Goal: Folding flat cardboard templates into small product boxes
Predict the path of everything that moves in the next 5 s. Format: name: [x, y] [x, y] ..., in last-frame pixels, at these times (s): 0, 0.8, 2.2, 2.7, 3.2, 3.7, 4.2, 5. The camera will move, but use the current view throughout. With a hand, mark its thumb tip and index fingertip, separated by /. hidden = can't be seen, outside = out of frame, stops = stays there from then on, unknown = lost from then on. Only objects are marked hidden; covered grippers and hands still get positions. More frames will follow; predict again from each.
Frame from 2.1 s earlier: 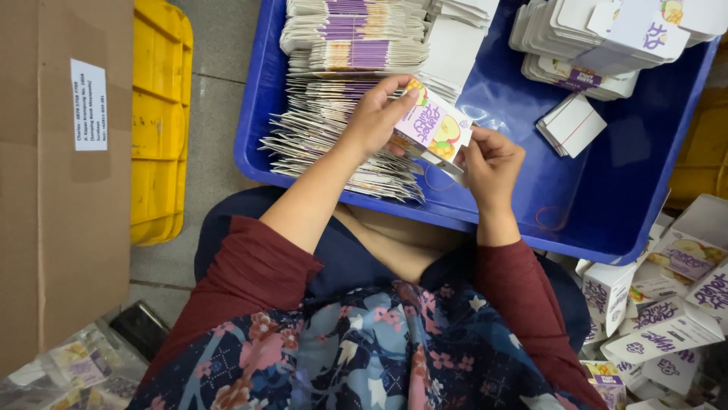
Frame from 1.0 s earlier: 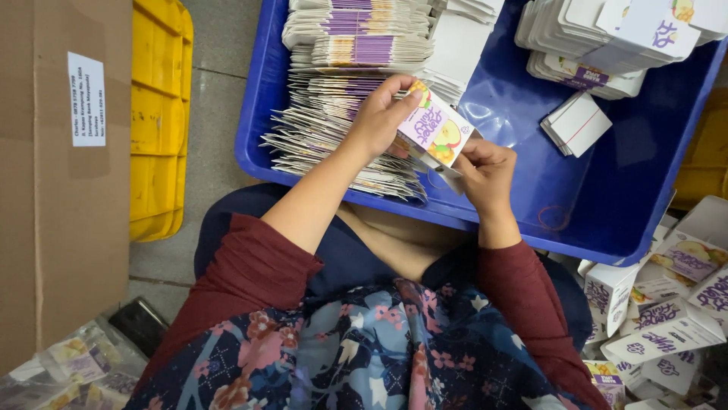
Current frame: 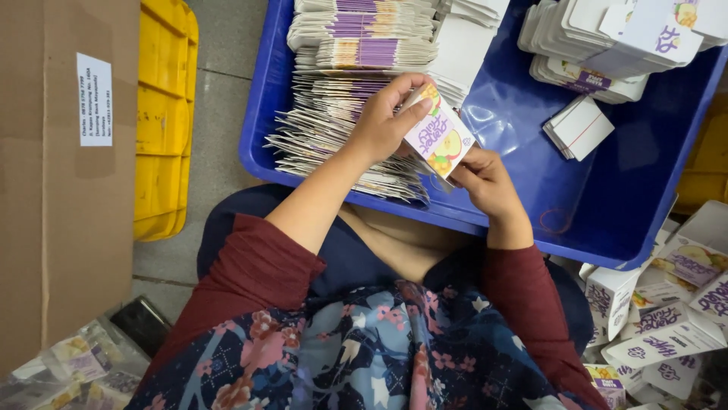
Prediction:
white and purple fruit-print carton: [437, 134] [508, 109] hidden hidden hidden hidden hidden hidden
white and purple fruit-print carton: hidden hidden [395, 52] [392, 25] [404, 48] [456, 110] [437, 102] [453, 137]
left hand: [425, 107]/[432, 84] [462, 144]/[455, 84] [378, 48]/[382, 43] [358, 24]/[361, 9] [355, 34]/[354, 23] [423, 96]/[427, 80] [457, 154]/[452, 106] [454, 140]/[445, 69]
right hand: [450, 170]/[441, 161] [506, 137]/[534, 112] unknown

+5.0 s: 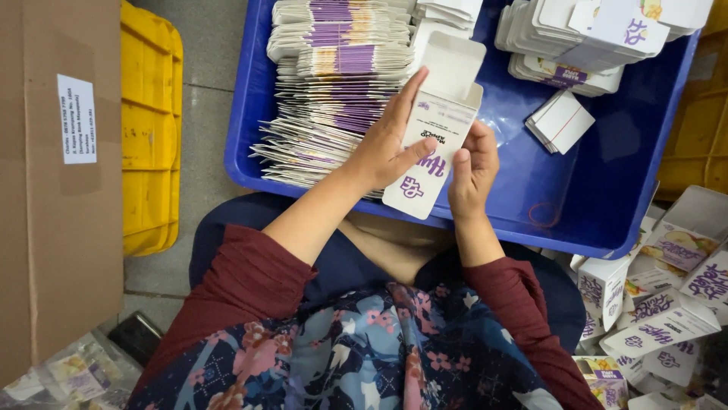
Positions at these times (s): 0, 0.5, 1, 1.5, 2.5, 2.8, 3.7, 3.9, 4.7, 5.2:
white and purple fruit-print carton: [436, 139] [433, 158] [427, 170] [415, 164] [414, 161] [414, 162] [418, 166] [414, 166] [421, 159] [454, 143]
left hand: [436, 142]/[424, 73] [440, 157]/[441, 109] [434, 170]/[446, 127] [425, 168]/[441, 119] [425, 166]/[446, 110] [427, 164]/[448, 109] [430, 167]/[445, 117] [429, 165]/[445, 118] [428, 142]/[427, 100] [427, 172]/[424, 79]
right hand: [460, 149]/[469, 118] [460, 161]/[470, 126] [500, 149]/[479, 146] [469, 150]/[461, 133] [460, 150]/[456, 132] [443, 162]/[455, 134] [450, 152]/[458, 135] [446, 152]/[455, 138] [473, 150]/[480, 119] [428, 159]/[464, 125]

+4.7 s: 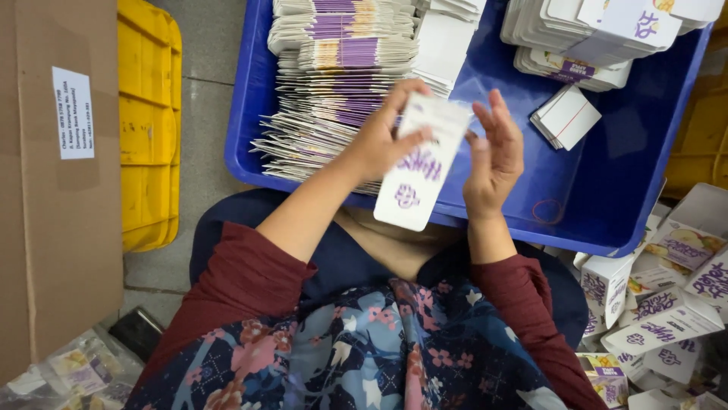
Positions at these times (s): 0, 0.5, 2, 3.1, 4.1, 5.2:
white and purple fruit-print carton: [423, 154] [457, 137] [356, 58] [407, 125] [418, 110] [422, 115]
plain white cardboard insert: [442, 44] [442, 44] [444, 45] [463, 130] [496, 159] [461, 151]
left hand: [431, 137]/[429, 93] [429, 167]/[426, 71] [396, 117]/[372, 41] [398, 172]/[412, 128] [416, 175]/[423, 93] [416, 101]/[410, 60]
right hand: [476, 145]/[484, 113] [430, 154]/[468, 118] [448, 54]/[474, 54] [439, 155]/[490, 102] [494, 179]/[501, 135] [465, 160]/[460, 134]

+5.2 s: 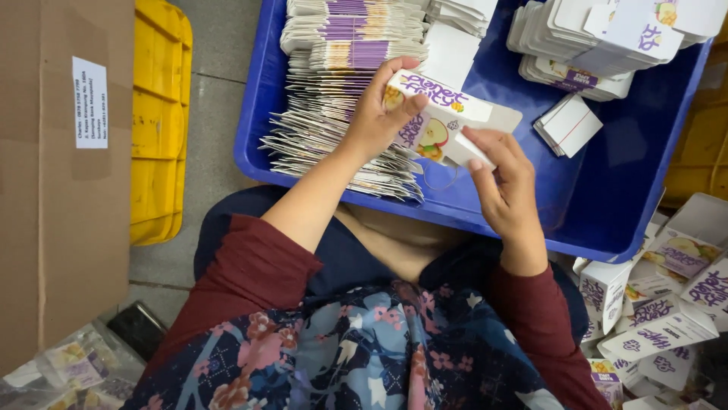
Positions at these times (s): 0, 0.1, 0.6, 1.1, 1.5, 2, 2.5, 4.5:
white and purple fruit-print carton: [430, 116] [432, 119] [429, 127] [430, 135] [429, 136] [431, 147] [436, 147] hidden
left hand: [425, 102]/[419, 62] [425, 101]/[418, 61] [430, 109]/[422, 73] [432, 112]/[426, 82] [430, 112]/[426, 85] [439, 121]/[436, 99] [430, 117]/[431, 97] [348, 70]/[357, 67]
right hand: [472, 161]/[468, 135] [471, 165]/[468, 135] [453, 172]/[464, 152] [446, 169]/[446, 153] [445, 173]/[438, 159] [450, 160]/[442, 163] [460, 169]/[460, 162] unknown

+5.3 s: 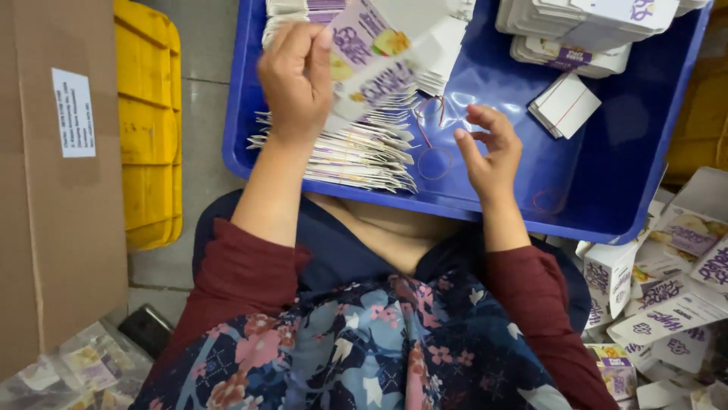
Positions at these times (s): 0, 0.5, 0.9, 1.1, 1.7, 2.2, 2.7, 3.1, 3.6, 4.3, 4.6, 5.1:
white and purple fruit-print carton: [378, 55] [461, 93] [441, 124] [436, 114] [439, 126] [432, 143] [428, 155] [423, 158] [414, 164] stops
left hand: [333, 37]/[335, 40] [439, 146]/[420, 60] [435, 154]/[446, 128] [432, 136]/[435, 119] [426, 141]/[417, 64] [445, 155]/[432, 102] [446, 160]/[435, 120] [437, 164]/[432, 122] [444, 171]/[444, 118] [442, 168]/[447, 105] [443, 163]/[450, 105] [442, 163]/[450, 111]
right hand: [457, 133]/[471, 108] [462, 141]/[466, 102] [440, 143]/[483, 92] [430, 146]/[467, 96] [445, 152]/[485, 94] [429, 158]/[465, 111] [458, 161]/[461, 138] [494, 129]/[507, 102] [485, 144]/[473, 133] [460, 147]/[461, 131] [460, 152]/[459, 131] [446, 149]/[453, 133]

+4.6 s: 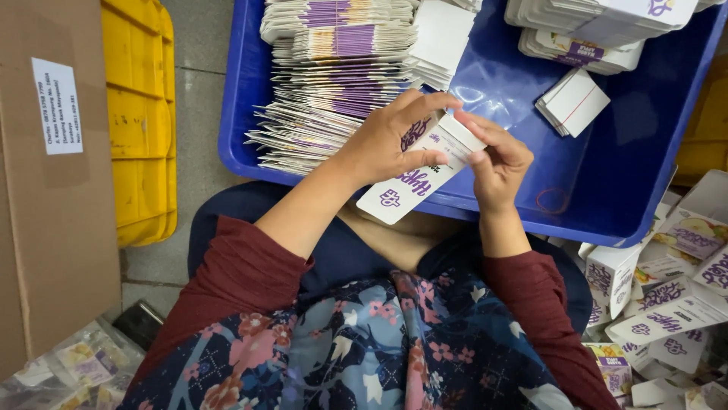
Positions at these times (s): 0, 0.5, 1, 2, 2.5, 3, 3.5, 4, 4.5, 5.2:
white and purple fruit-print carton: [423, 157] [420, 160] [429, 151] [356, 30] [371, 41] [386, 57] [408, 77] [417, 88] [422, 94] [412, 73]
plain white cardboard insert: [441, 34] [441, 34] [441, 34] [441, 34] [439, 35] [528, 38] [462, 92] [457, 114] [466, 105] [470, 109]
left hand: [449, 161]/[458, 101] [449, 161]/[458, 107] [442, 132]/[429, 96] [363, 41]/[352, 23] [372, 48]/[362, 31] [382, 59]/[389, 52] [388, 58]/[415, 75] [398, 74]/[420, 91] [407, 92]/[418, 95] [394, 78]/[385, 61]
right hand: [467, 149]/[467, 128] [453, 146]/[461, 130] [449, 138]/[484, 100] [445, 106]/[457, 55] [445, 71]/[441, 57] [552, 69]/[543, 62] [475, 115]/[495, 81] [411, 139]/[456, 86] [453, 112]/[458, 94] [489, 117]/[474, 95]

